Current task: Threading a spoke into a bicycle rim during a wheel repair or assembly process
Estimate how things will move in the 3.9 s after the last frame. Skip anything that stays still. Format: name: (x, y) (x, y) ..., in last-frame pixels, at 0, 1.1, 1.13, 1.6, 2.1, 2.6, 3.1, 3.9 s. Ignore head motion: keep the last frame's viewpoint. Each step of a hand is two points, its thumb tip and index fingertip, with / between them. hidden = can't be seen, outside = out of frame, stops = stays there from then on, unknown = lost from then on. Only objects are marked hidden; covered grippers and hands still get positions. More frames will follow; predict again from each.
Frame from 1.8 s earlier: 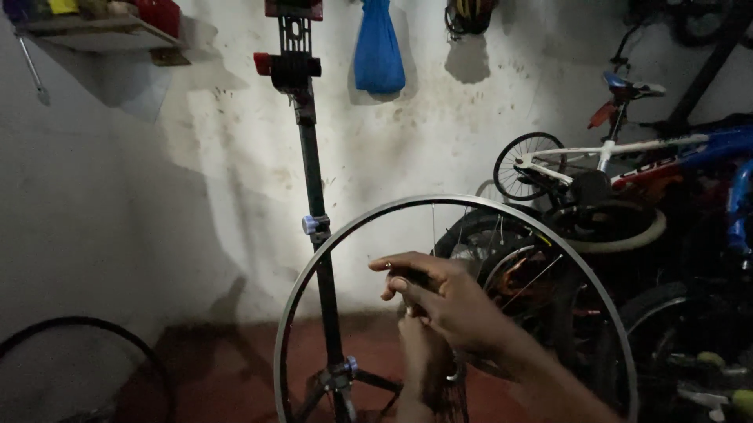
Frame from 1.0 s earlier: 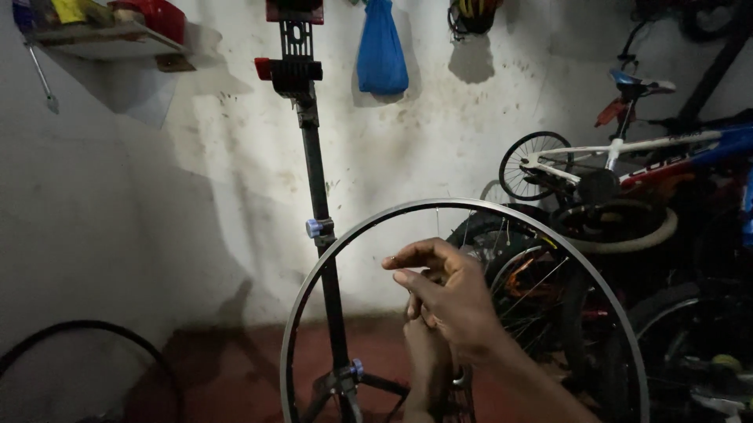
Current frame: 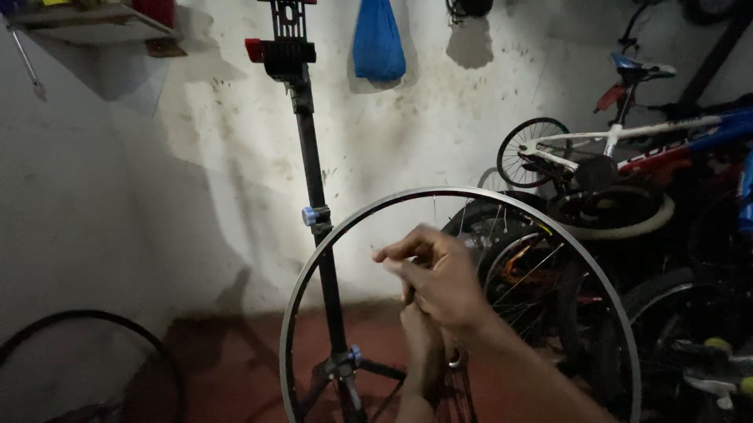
thin metal spoke: hidden hidden hidden hidden hidden (432, 231) (431, 248) (430, 255)
left hand: (418, 365)/(411, 384) (434, 299)/(443, 324) (430, 293)/(444, 334) (439, 368)/(436, 352) (416, 343)/(420, 333) (403, 262)/(414, 287) (433, 189)/(439, 195) (430, 191)/(444, 195)
right hand: (387, 260)/(388, 255) (433, 269)/(434, 276) (433, 271)/(436, 280) (434, 276)/(437, 289) (438, 278)/(439, 288) (443, 288)/(436, 287) (428, 310)/(433, 313) (424, 314)/(426, 317)

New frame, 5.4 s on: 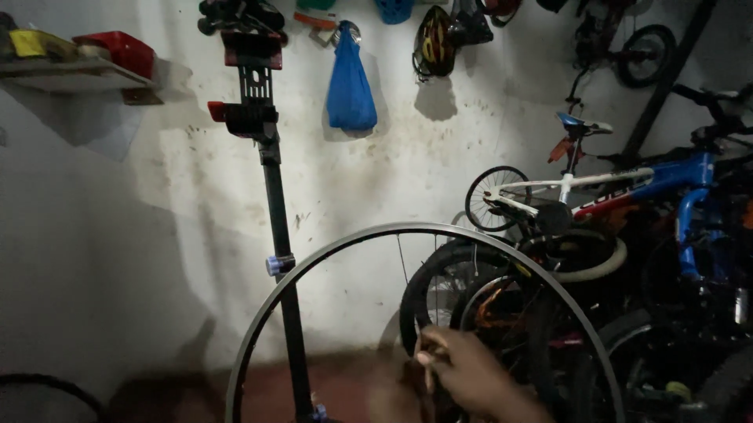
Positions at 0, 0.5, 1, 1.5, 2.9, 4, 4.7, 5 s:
silver bicycle wheel rim with hub: (424, 394) (431, 397) (423, 382) (420, 382) (390, 390) (396, 391) (396, 391) (399, 405)
thin metal spoke: (407, 282) (385, 291) (360, 288) (369, 301) (359, 304) (368, 315) (374, 315) (377, 321)
right hand: (420, 359)/(418, 360) (400, 354)/(400, 358) (384, 350)/(382, 354) (395, 361)/(383, 346) (379, 364)/(381, 366) (381, 216)/(409, 233) (359, 231)/(381, 246) (366, 232)/(384, 246)

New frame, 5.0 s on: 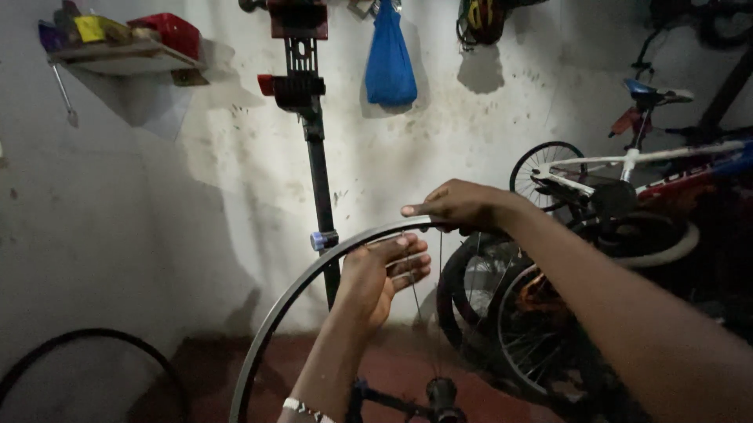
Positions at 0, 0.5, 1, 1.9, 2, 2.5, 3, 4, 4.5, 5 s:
silver bicycle wheel rim with hub: (440, 392) (446, 388) (447, 386) (452, 391) (454, 390) (455, 391) (456, 398) (447, 377) (452, 372) (462, 366)
thin metal spoke: (418, 308) (423, 305) (426, 302) (430, 303) (431, 302) (434, 302) (435, 308) (430, 306) (432, 299) (443, 290)
left hand: (406, 242)/(417, 241) (417, 236)/(414, 235) (414, 236)/(424, 234) (424, 234)/(426, 233) (425, 235)/(422, 234) (422, 235)/(429, 233) (426, 238)/(420, 237) (416, 237)/(437, 238) (429, 241)/(421, 238) (441, 229)/(440, 226)
right hand: (406, 215)/(424, 230) (410, 213)/(426, 229) (414, 216)/(436, 234) (419, 215)/(439, 237) (419, 214)/(438, 238) (420, 214)/(440, 237) (420, 216)/(439, 240) (412, 219)/(461, 232) (417, 212)/(455, 239) (430, 203)/(481, 213)

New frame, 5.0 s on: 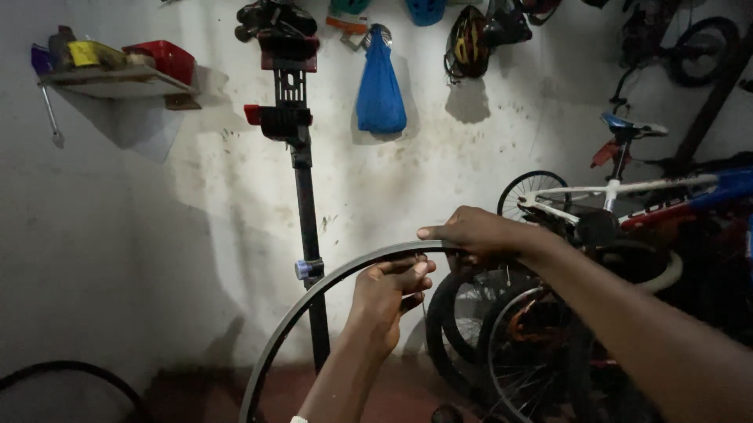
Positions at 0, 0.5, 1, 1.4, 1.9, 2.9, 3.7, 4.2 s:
silver bicycle wheel rim with hub: (446, 411) (442, 417) (441, 419) outside outside stops
left hand: (424, 262)/(423, 259) (412, 263)/(421, 263) (412, 267)/(415, 269) (411, 276)/(415, 274) (401, 277)/(408, 281) (416, 273)/(403, 263) stops
right hand: (414, 235)/(464, 246) (415, 235)/(444, 265) (413, 242)/(442, 269) (418, 246)/(448, 271) (413, 247)/(457, 254) (431, 258)/(412, 257) (418, 254)/(412, 261) (422, 257)/(416, 265)

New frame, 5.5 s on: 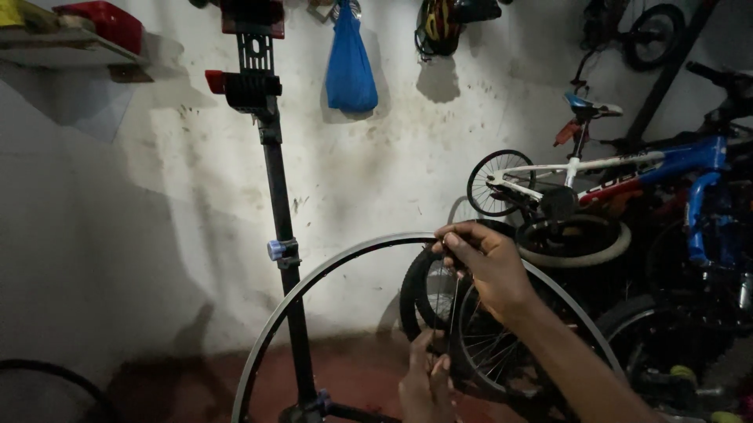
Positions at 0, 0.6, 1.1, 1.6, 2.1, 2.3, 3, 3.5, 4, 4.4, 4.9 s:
small metal spoke nipple: hidden (477, 279) (465, 267) (454, 255) (443, 243) (441, 246) (439, 243) (436, 243) (433, 245) (437, 245) (439, 245)
left hand: (434, 346)/(441, 335) (445, 354)/(444, 340) (442, 354)/(443, 338) (439, 360)/(439, 339) stops
right hand: (448, 235)/(439, 236) (440, 246)/(437, 243) (439, 238)/(438, 243) (439, 241)/(430, 250) (439, 252)/(426, 241) (439, 255)/(432, 245) (438, 257)/(439, 248) (434, 257)/(431, 243) (433, 259)/(424, 246) (436, 257)/(428, 245) (436, 257)/(441, 247)

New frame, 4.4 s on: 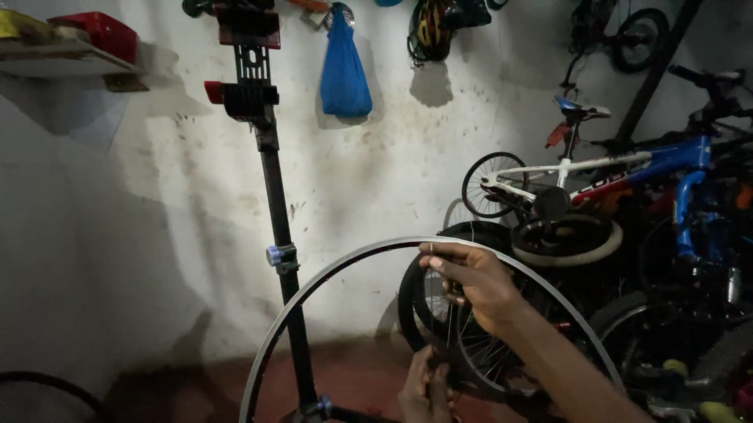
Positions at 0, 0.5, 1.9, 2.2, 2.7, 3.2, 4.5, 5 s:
silver bicycle wheel rim with hub: (432, 402) (433, 403) (434, 399) (428, 402) (428, 404) (441, 382) (423, 388) (427, 398)
thin metal spoke: hidden hidden hidden (422, 313) (422, 317) (417, 297) (397, 303) (397, 308)
right hand: (432, 260)/(423, 250) (431, 261)/(437, 251) (420, 233)/(427, 248) (414, 230)/(427, 242) (414, 231)/(428, 243) (388, 193)/(415, 209) (358, 210)/(389, 225) (363, 211)/(392, 231)

